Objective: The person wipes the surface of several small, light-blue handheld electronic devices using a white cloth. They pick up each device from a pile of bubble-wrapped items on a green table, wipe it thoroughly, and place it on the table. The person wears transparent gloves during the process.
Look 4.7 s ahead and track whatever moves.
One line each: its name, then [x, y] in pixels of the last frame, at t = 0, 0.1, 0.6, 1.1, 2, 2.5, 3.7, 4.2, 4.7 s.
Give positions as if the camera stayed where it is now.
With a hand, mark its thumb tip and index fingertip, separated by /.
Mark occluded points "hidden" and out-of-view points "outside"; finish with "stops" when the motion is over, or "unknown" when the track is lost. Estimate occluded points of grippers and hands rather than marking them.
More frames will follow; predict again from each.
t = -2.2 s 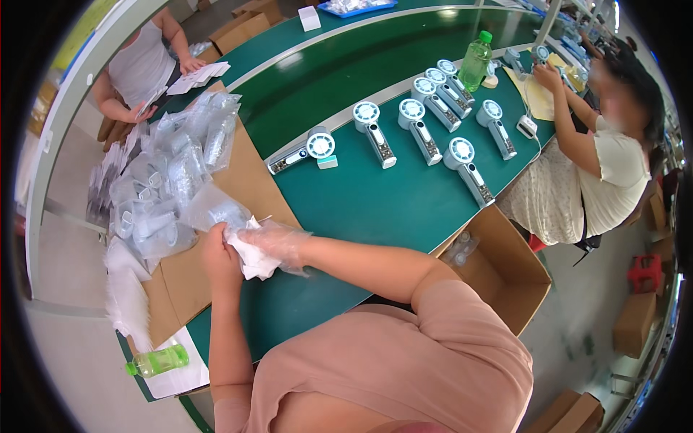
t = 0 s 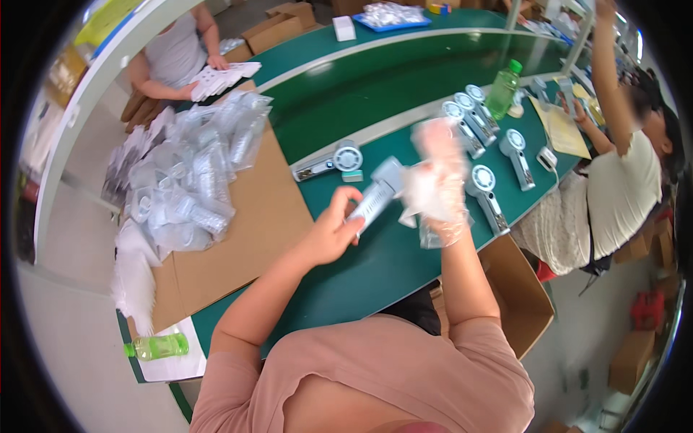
white cloth: [424, 195] [366, 220] [374, 198] [314, 235] [316, 228] [313, 235] [306, 271] [301, 253] [303, 254]
light-blue handheld fan: [376, 197] [356, 231] [329, 214] [306, 188] [301, 181] [287, 192] [268, 261] [269, 217] [274, 214]
bubble-wrap bag: hidden hidden hidden hidden hidden [211, 265] [210, 274] [214, 176] [264, 208]
left hand: [363, 220]/[360, 202] [351, 241]/[349, 221] [322, 259]/[311, 237] [330, 260]/[336, 263] [160, 245]/[153, 243] [258, 259]/[250, 259] [243, 251]/[243, 254] [255, 237]/[244, 228] [278, 232]/[281, 231]
right hand: [422, 170]/[423, 146] [369, 198]/[365, 180] [359, 182]/[339, 178] [309, 222]/[308, 218] [310, 218]/[306, 206] [308, 222]/[309, 211] [290, 263]/[297, 258] [294, 234]/[290, 234] [297, 231]/[289, 237]

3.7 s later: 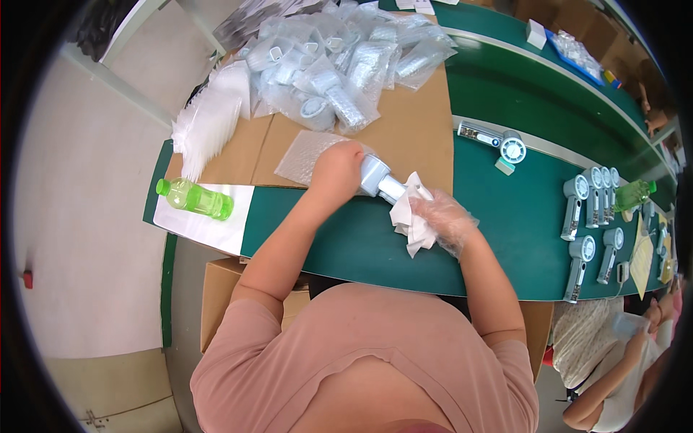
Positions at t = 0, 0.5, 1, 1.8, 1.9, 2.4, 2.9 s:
white cloth: [412, 216] [422, 198] [421, 200] [437, 242] [442, 264] [517, 186] [585, 263]
light-blue handheld fan: [387, 185] [419, 146] [423, 147] [409, 205] [410, 223] [295, 52] hidden
bubble-wrap bag: [312, 158] [386, 72] [413, 134] [409, 218] [409, 226] [293, 49] hidden
left hand: [363, 159]/[360, 160] [392, 155]/[387, 139] [411, 164]/[412, 165] [401, 179]/[399, 189] [407, 181]/[403, 190] [309, 51]/[310, 41] [362, 129]/[365, 125]
right hand: [406, 200]/[407, 199] [431, 178]/[420, 174] [433, 177]/[417, 176] [420, 257]/[430, 238] [422, 270]/[434, 251] [544, 186]/[523, 157] [594, 257]/[620, 260]

